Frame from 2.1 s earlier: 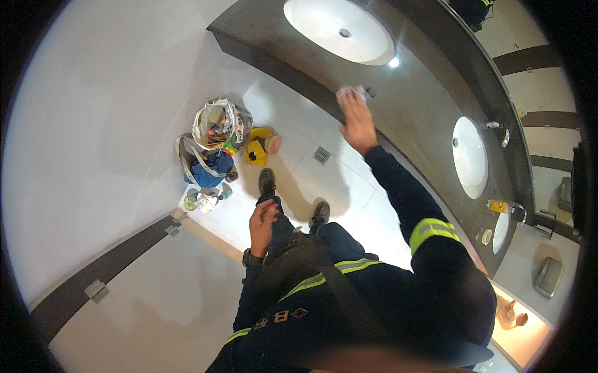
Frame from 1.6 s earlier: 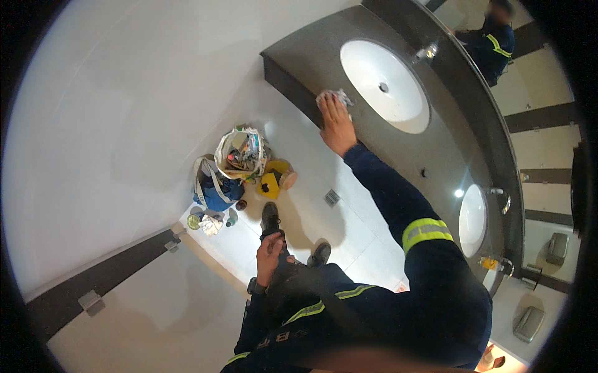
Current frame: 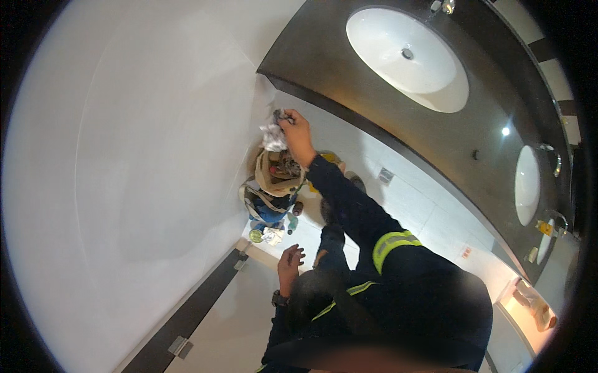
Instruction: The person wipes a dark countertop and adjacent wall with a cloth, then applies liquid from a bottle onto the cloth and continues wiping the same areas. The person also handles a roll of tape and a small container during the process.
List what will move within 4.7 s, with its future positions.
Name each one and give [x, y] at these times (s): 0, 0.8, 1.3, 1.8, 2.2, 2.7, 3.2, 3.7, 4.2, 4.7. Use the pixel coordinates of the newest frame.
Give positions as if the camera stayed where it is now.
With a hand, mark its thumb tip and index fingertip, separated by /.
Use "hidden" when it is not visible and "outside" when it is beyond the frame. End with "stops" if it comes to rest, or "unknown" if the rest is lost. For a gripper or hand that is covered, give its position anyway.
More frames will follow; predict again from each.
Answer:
stained grey-white rag: [274, 133] [260, 88] [251, 104] [253, 95] [259, 91] [265, 90] [252, 81] [265, 101] [261, 92] [263, 89]
right hand: [283, 119]/[283, 109] [255, 89]/[260, 79] [264, 95]/[263, 84] [261, 88]/[263, 83] [257, 91]/[265, 80] [258, 97]/[265, 86] [249, 93]/[258, 75] [259, 109]/[261, 102] [257, 83]/[260, 84] [260, 83]/[264, 79]

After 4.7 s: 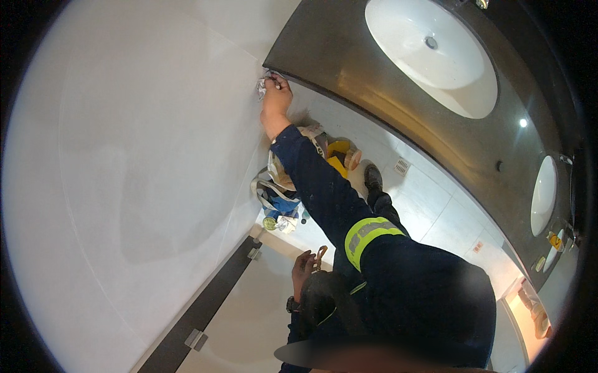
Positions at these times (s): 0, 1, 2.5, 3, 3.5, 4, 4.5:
stained grey-white rag: [266, 84] [263, 87] [275, 85] [289, 117] [381, 202] [393, 204] [380, 185]
left hand: [310, 257]/[310, 252] [318, 262]/[317, 257] [324, 261]/[322, 255] [322, 258]/[322, 254] [318, 205]/[315, 202] [312, 162]/[307, 160] [291, 162]/[288, 162]
right hand: [263, 78]/[268, 72] [261, 85]/[263, 83] [266, 84]/[270, 81] [287, 119]/[287, 115] [379, 193]/[375, 194] [392, 196]/[388, 197] [377, 180]/[375, 179]

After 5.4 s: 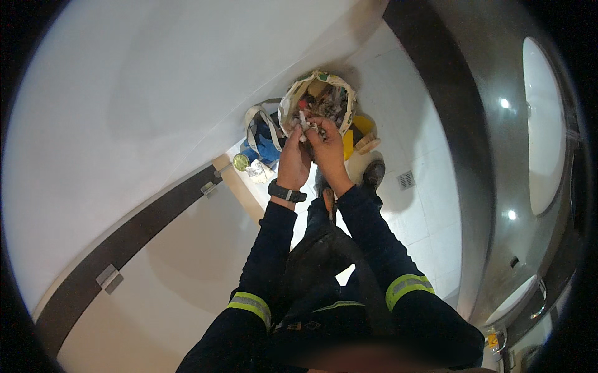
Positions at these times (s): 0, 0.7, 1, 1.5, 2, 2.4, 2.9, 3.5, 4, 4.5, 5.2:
stained grey-white rag: [311, 133] [299, 170] hidden hidden hidden hidden hidden hidden hidden hidden hidden
small white cloth with dark smudges: [304, 124] [358, 27] [356, 23] [360, 21] [352, 3] [343, 11] [344, 139] [424, 311] [456, 350] [444, 363] hidden
clear plastic bottle with yellow label: [492, 340] [492, 340] [492, 340] [492, 340] [492, 340] [492, 340] [492, 340] [492, 340] [492, 340] [496, 335] outside
left hand: [297, 125]/[306, 115] [298, 173]/[300, 169] [313, 214]/[313, 207] [320, 211]/[318, 203] [317, 210]/[316, 201] [314, 209]/[312, 198] [289, 174]/[289, 162] [337, 134]/[341, 114] [485, 338]/[502, 328] [490, 333]/[500, 324] outside
right hand: [309, 129]/[311, 119] [366, 28]/[371, 27] [361, 23]/[368, 15] [373, 14]/[380, 12] [367, 3]/outside [360, 7]/[364, 7] [339, 149]/[341, 131] [428, 315]/[431, 310] [453, 353]/[456, 351] [448, 365]/[450, 362] unknown

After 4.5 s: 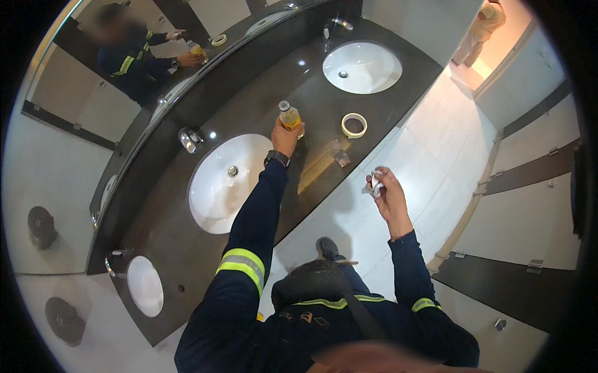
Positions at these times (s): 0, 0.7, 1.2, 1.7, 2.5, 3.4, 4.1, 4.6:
small white cloth with dark smudges: [374, 186] [180, 207] [176, 200] [184, 217] [209, 218] [191, 240] [180, 339] [173, 336]
clear plastic bottle with yellow label: [290, 117] [191, 257] [183, 258] [177, 263] [189, 260] [195, 272] outside outside
left hand: [301, 125]/[285, 117] [218, 257]/[196, 252] [209, 259]/[185, 254] [202, 264]/[172, 254] [203, 274]/[177, 255] [216, 269]/[195, 270] outside outside
right hand: [374, 173]/[373, 168] [190, 212]/[177, 196] [189, 207]/[168, 184] [200, 222]/[185, 206] [212, 218]/[207, 211] [194, 238]/[187, 235] [181, 337]/[179, 337] [173, 334]/[172, 334]

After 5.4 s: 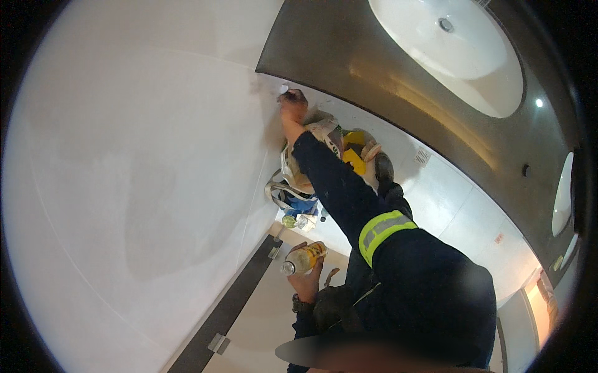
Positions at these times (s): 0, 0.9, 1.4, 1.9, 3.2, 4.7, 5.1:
small white cloth with dark smudges: [284, 91] [271, 86] [255, 86] [258, 78] [254, 85] [346, 141] [374, 165]
clear plastic bottle with yellow label: [304, 258] [301, 260] [303, 261] [303, 260] [305, 261] [319, 253] [334, 234]
left hand: [321, 259]/[303, 247] [318, 258]/[300, 247] [321, 259]/[303, 249] [321, 259]/[303, 249] [323, 261]/[305, 249] [337, 253]/[315, 240] [348, 236]/[330, 223]
right hand: [272, 94]/[275, 89] [264, 93]/[267, 85] [251, 92]/[257, 82] [248, 92]/[253, 75] [254, 88]/[255, 84] [346, 140]/[344, 137] [371, 157]/[368, 155]

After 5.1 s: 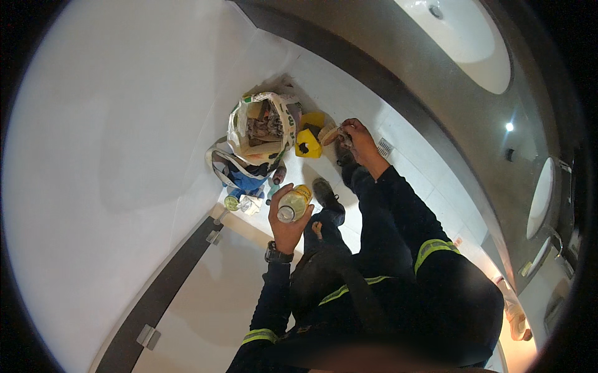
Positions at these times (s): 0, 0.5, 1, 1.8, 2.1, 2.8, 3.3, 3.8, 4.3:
small white cloth with dark smudges: [344, 136] [328, 110] [293, 77] [287, 94] stops
clear plastic bottle with yellow label: [294, 203] [326, 163] [316, 119] [332, 112] [339, 95] [348, 94] [340, 94] [343, 97] [338, 100]
left hand: [311, 207]/[291, 188] [341, 167]/[324, 153] [326, 125]/[315, 113] [330, 126]/[316, 109] [258, 117]/[254, 115] [252, 123]/[253, 114] [273, 111]/[269, 108] [248, 117]/[250, 107] [253, 121]/[254, 115]
right hand: [344, 125]/[340, 124] [325, 105]/[325, 103] [298, 77]/[298, 67] [329, 125]/[327, 104] [336, 106]/[336, 88] [346, 104]/[347, 87] [339, 107]/[341, 87] [339, 110]/[341, 86] [335, 113]/[334, 92]

